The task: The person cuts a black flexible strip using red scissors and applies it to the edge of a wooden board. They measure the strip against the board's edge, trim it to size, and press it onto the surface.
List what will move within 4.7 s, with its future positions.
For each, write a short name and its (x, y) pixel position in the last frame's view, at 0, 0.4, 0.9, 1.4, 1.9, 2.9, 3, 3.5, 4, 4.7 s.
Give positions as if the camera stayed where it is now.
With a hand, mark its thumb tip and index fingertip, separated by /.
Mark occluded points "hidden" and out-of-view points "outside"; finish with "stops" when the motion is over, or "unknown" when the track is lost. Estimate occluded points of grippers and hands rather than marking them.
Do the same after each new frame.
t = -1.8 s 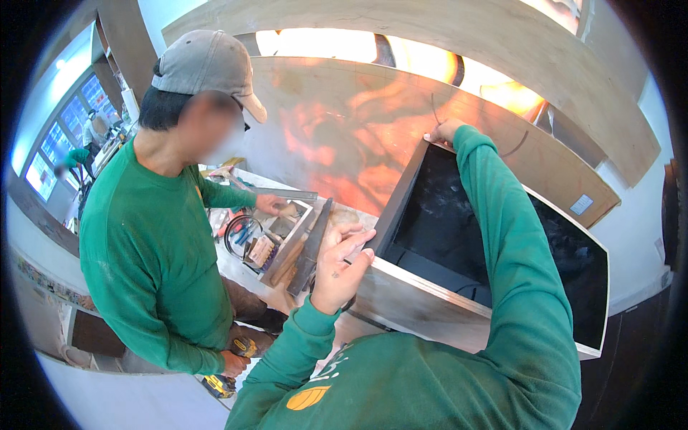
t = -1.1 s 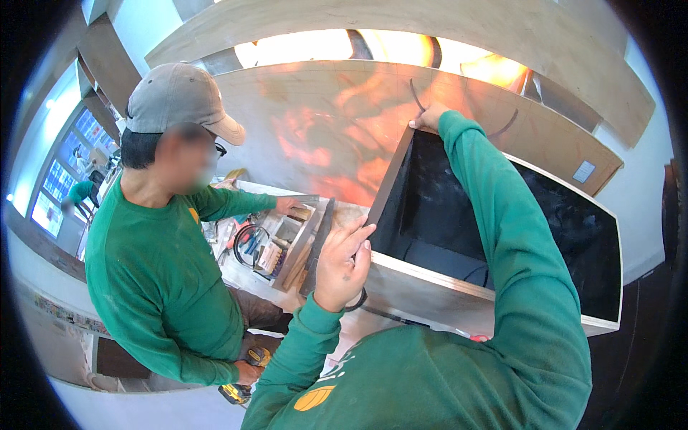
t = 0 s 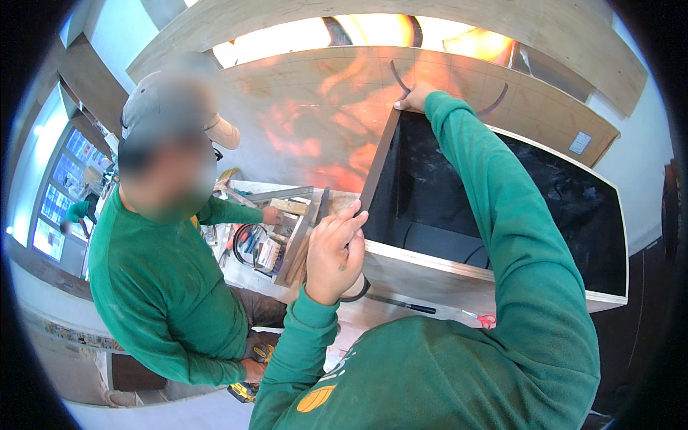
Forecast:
black edge banding strip: (424, 101) (437, 93) (478, 105) (540, 123) (495, 94) (585, 148) (575, 142) (528, 127) (532, 135) (536, 137)
black edge banding strip: (377, 160) (376, 157) (372, 164) (366, 166) (365, 169) stops
right hand: (396, 106)/(402, 103) (403, 85)/(416, 95) (419, 118)/(431, 109) (487, 142)/(497, 120) (437, 118)/(458, 104) (531, 146)/(541, 134) (520, 139)/(529, 130) (473, 129)/(480, 116) (474, 131)/(483, 119) (478, 130)/(488, 120)

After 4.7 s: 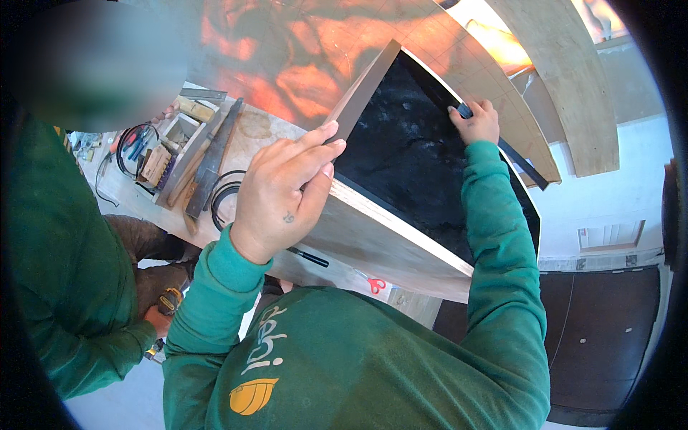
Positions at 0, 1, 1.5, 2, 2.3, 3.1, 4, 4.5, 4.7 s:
black edge banding strip: (505, 147) (512, 169) (533, 188) (531, 227) (516, 228) (494, 215) (500, 225) (534, 180) (535, 189)
black edge banding strip: (364, 91) (366, 93) (369, 102) (364, 86) (362, 78) (351, 78) (483, 149) (490, 210) (544, 169)
left hand: (325, 167)/(336, 148) (323, 168)/(338, 146) (313, 169)/(331, 145) (296, 164)/(314, 141) (291, 162)/(302, 137) (276, 149)/(285, 124) (440, 191)/(459, 184) (455, 328)/(456, 324) (369, 323)/(365, 315)
right hand: (453, 110)/(466, 107) (465, 135)/(482, 120) (489, 155)/(488, 156) (499, 201)/(493, 196) (472, 201)/(473, 203) (453, 198)/(454, 200) (512, 182)/(474, 184) (530, 172)/(517, 174) (538, 182)/(521, 181)

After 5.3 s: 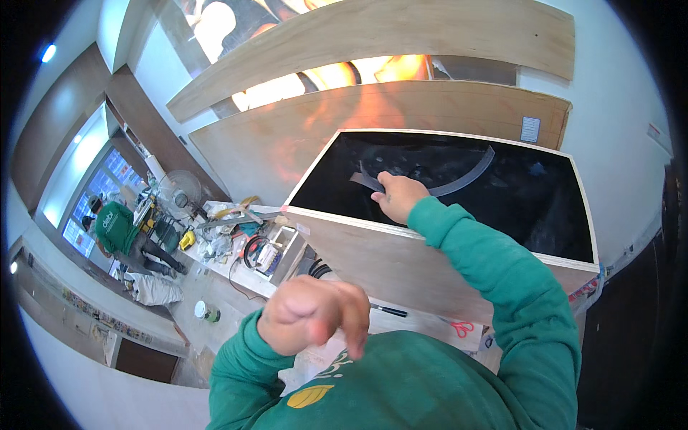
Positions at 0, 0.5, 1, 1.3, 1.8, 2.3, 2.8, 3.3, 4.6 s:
black edge banding strip: (441, 190) (442, 193) (441, 191) (444, 189) (446, 189) (447, 188) (449, 188) (452, 188) (456, 187)
left hand: (305, 348)/(347, 346) outside outside (157, 429)/outside outside outside/(225, 403) outside outside (292, 348)/(314, 327)

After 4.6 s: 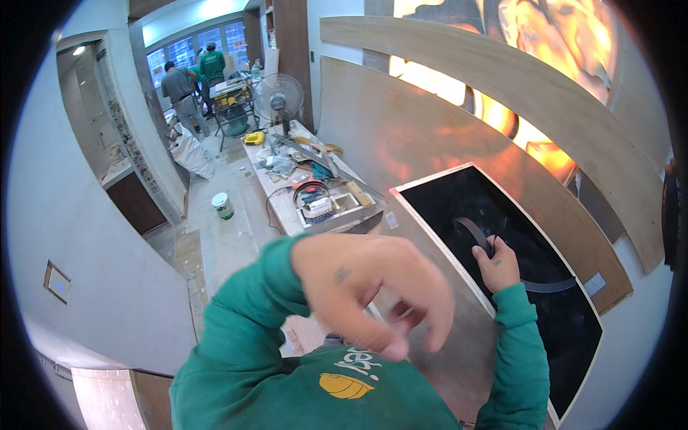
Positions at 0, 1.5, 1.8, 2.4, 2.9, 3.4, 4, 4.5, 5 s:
black edge banding strip: (531, 287) (518, 282) (520, 283) (520, 283) (525, 280) (531, 287) (527, 288) (522, 288) (528, 289)
left hand: (398, 360)/(421, 347) (466, 311)/(472, 304) (486, 333)/(502, 322) (482, 328)/(495, 316) (437, 350)/(433, 349) (370, 398)/(378, 395) outside outside (470, 419)/(488, 408)
right hand: (477, 248)/(485, 247) (468, 244)/(476, 241) (473, 245)/(481, 245) (474, 243)/(481, 243) (479, 239)/(486, 242) (479, 245)/(488, 245) (474, 246)/(482, 244) (482, 237)/(491, 233) (473, 238)/(482, 235)

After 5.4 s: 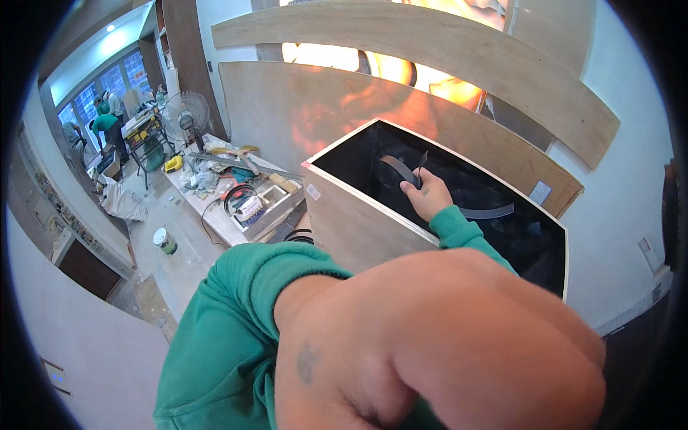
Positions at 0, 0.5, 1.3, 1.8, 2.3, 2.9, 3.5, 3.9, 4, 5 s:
black edge banding strip: (470, 214) (469, 212) (472, 214) (471, 214) (482, 218) (483, 221) (474, 161) (440, 254) (436, 256) (431, 269)
black edge banding strip: (403, 171) (403, 171) (407, 175) (404, 175) (408, 172) (414, 174) (456, 165) (427, 226) (421, 228) (387, 270)
left hand: outside/(532, 426) outside/(506, 421) (407, 420)/(517, 410) (392, 408)/(484, 387) (379, 187)/(372, 191) (369, 146)/(363, 145) (369, 148)/(362, 151) stops
right hand: (405, 184)/(415, 181) (406, 184)/(416, 182) (408, 184)/(417, 182) (409, 186)/(417, 184) (407, 187)/(414, 178) (415, 186)/(417, 188) (446, 168)/(450, 170) (423, 228)/(426, 229) (419, 232)/(420, 234) (406, 205)/(423, 222)

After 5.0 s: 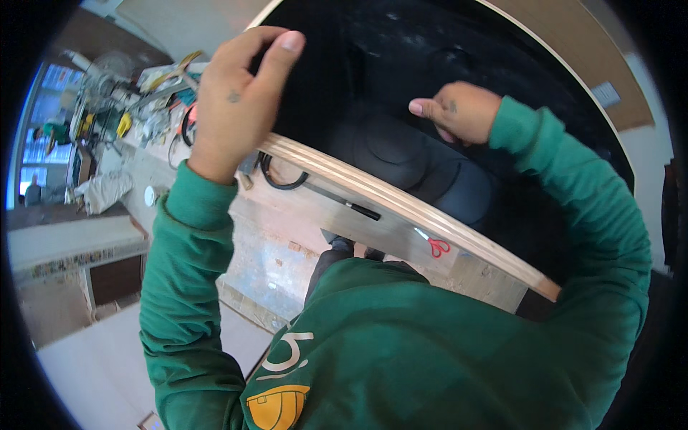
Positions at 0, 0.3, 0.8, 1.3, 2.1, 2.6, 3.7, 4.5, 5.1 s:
red scissors: (434, 243) (434, 243) (435, 245) (429, 246) (349, 208) (354, 186) hidden hidden hidden
left hand: (296, 40)/(284, 38) (308, 40)/(292, 39) (297, 39)/(285, 39) (306, 52)/(289, 56) (239, 170)/(210, 146) (268, 306)/(273, 311) (132, 266)/(145, 265) (101, 257)/(120, 260) (110, 227)/(124, 231)
right hand: (413, 111)/(444, 130) (555, 336)/(553, 297) (437, 263)/(437, 263) (426, 248)/(432, 251) (353, 217)/(359, 210) (397, 268)/(409, 265) (144, 274)/(110, 272) (108, 270)/(78, 274) (115, 244)/(85, 256)

